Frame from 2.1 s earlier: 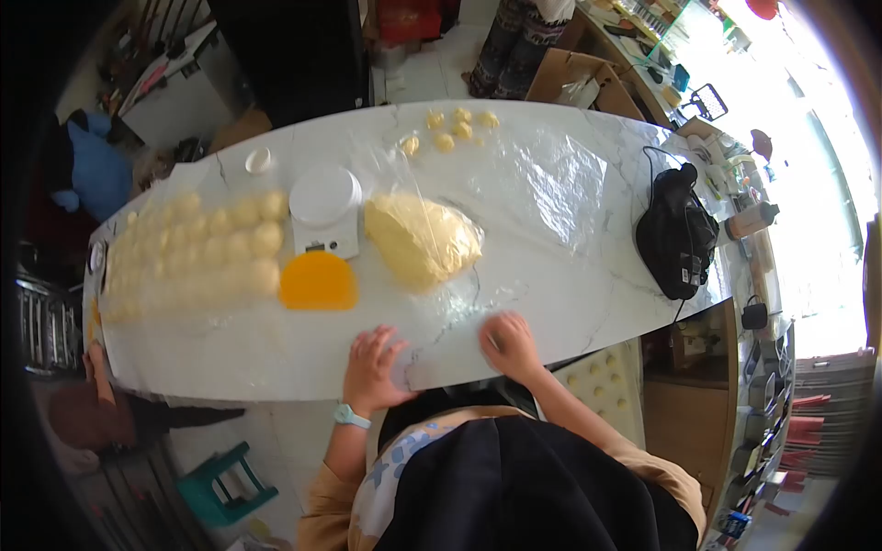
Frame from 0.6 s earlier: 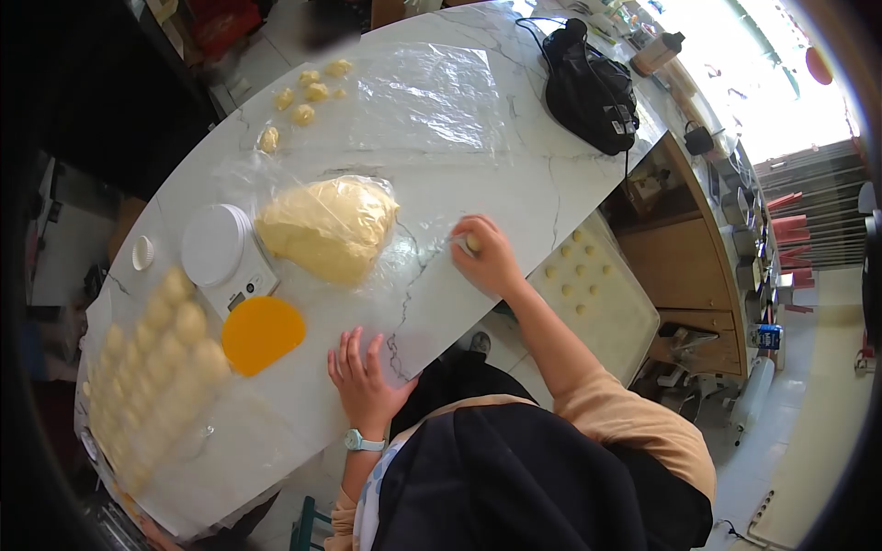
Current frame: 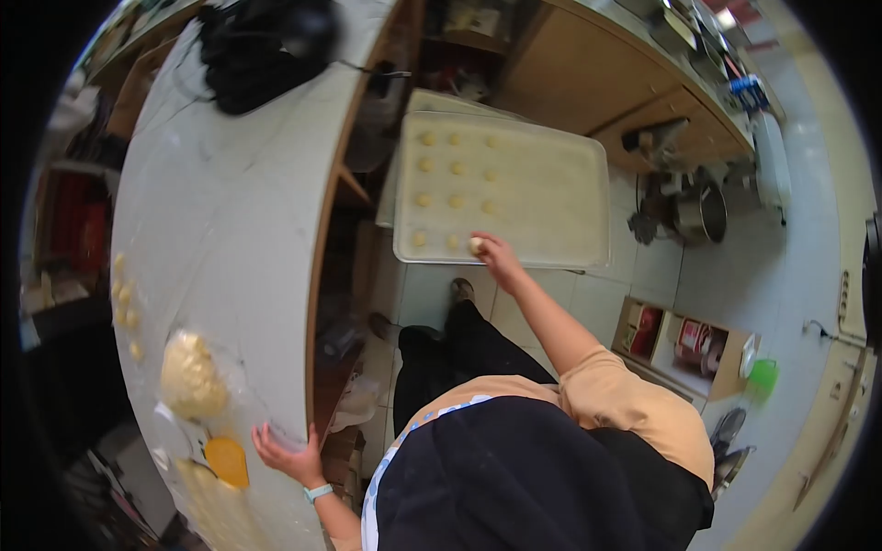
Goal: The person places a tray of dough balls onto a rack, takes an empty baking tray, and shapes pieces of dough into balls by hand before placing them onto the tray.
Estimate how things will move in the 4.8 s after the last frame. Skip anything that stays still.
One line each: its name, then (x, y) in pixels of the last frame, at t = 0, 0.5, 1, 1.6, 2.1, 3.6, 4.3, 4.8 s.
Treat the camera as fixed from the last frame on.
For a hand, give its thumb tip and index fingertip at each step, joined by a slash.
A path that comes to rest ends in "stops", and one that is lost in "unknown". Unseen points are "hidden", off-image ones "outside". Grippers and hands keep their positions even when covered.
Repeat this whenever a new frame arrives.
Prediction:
small dough ball: hidden hidden hidden (128, 284) (230, 282) (227, 288) (251, 245) (217, 271)
left hand: (307, 425)/(263, 425) (309, 423)/(265, 424) (314, 425)/(265, 425) (278, 443)/(268, 446) (279, 441)/(272, 442) (284, 445)/(278, 448) stops
right hand: (476, 244)/(470, 232) (532, 250)/(536, 233) (341, 224)/(344, 226) (134, 287)/(128, 282) (248, 282)/(233, 260) (216, 285)/(206, 270) (238, 251)/(236, 250) (208, 277)/(207, 275)

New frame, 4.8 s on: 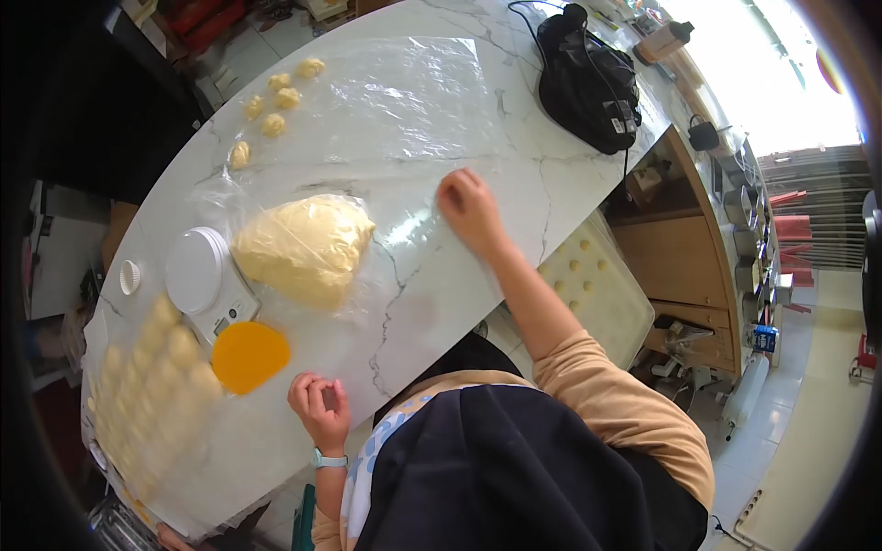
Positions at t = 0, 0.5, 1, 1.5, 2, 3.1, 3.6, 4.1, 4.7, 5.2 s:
small dough ball: (455, 198) (572, 273) (576, 346) hidden hidden hidden hidden hidden hidden hidden
small dough ball: (310, 67) (310, 67) (310, 67) (310, 67) (310, 67) (433, 291) (492, 254) (483, 215) (464, 271) (481, 237)
left hand: (337, 384)/(330, 386) (347, 368)/(338, 372) (353, 365)/(340, 375) (360, 373)/(351, 382) (319, 409)/(313, 414) (315, 401)/(311, 399) (316, 403)/(317, 405) (312, 396)/(310, 407) (307, 396)/(304, 406) (315, 402)/(311, 411)
right hand: (445, 194)/(446, 192) (563, 279)/(561, 254) (566, 348)/(576, 341) (603, 257)/(605, 250) (340, 127)/(342, 94) (422, 284)/(421, 280) (477, 254)/(479, 250) (469, 214)/(470, 211) (454, 270)/(448, 262) (452, 244)/(457, 232)

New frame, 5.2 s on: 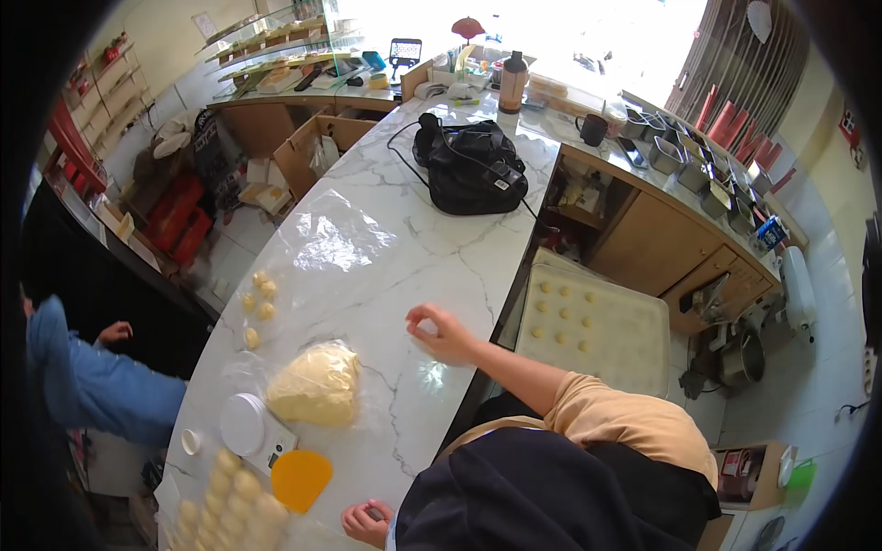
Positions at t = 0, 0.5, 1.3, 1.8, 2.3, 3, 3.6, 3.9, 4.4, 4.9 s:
small dough ball: (427, 328) (416, 360) (431, 345) (403, 326) (427, 348) (435, 318) (436, 352) (472, 334) (611, 354) hidden
left hand: (364, 500)/(365, 510) (363, 499)/(365, 509) (365, 499)/(364, 505) (364, 498)/(365, 505) (365, 499)/(366, 506) (365, 500)/(366, 508) (365, 492)/(365, 500) (429, 439)/(414, 436) (433, 438)/(414, 433) (442, 437)/(419, 433)
right hand: (409, 342)/(410, 332) (411, 364)/(410, 359) (431, 323)/(423, 305) (399, 327)/(395, 323) (437, 371)/(418, 343) (429, 319)/(426, 315) (425, 359)/(416, 347) (465, 345)/(458, 324) (603, 354)/(611, 349) (592, 309)/(595, 304)

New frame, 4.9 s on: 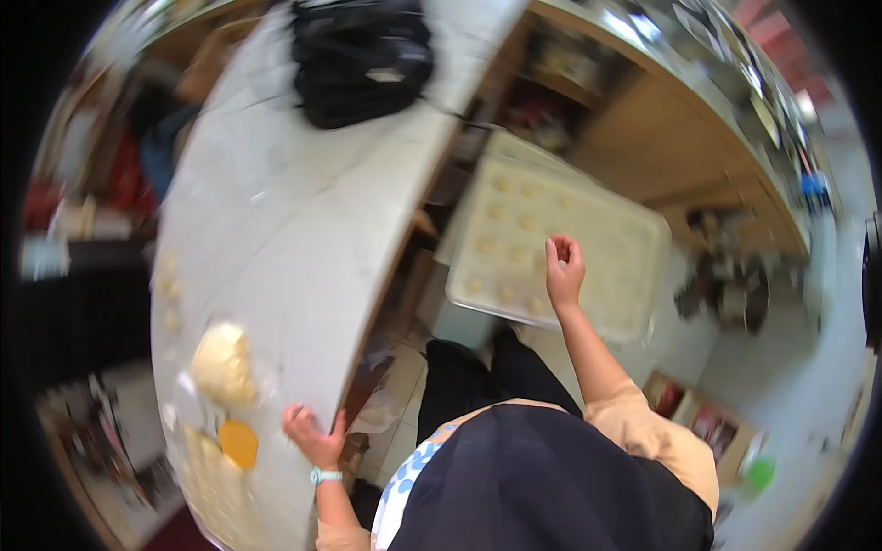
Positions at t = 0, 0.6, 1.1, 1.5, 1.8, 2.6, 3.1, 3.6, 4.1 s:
small dough ball: (172, 289) (170, 289) (274, 333) (306, 318) (309, 328) (318, 307) (288, 286) (342, 311) (584, 252)
left hand: (338, 412)/(311, 413) (287, 455)/(283, 458) (284, 455)/(283, 457) (284, 455)/(282, 459) (285, 454)/(283, 459) (285, 455)/(282, 458) (284, 454)/(282, 458) (286, 454)/(286, 458) (277, 457)/(279, 462)
right hand: (547, 246)/(552, 239) (177, 297)/(165, 292) (278, 334)/(267, 326) (294, 322)/(289, 321) (301, 335)/(299, 332) (306, 309)/(302, 307) (288, 302)/(280, 298) (342, 325)/(332, 293) (579, 255)/(588, 245)

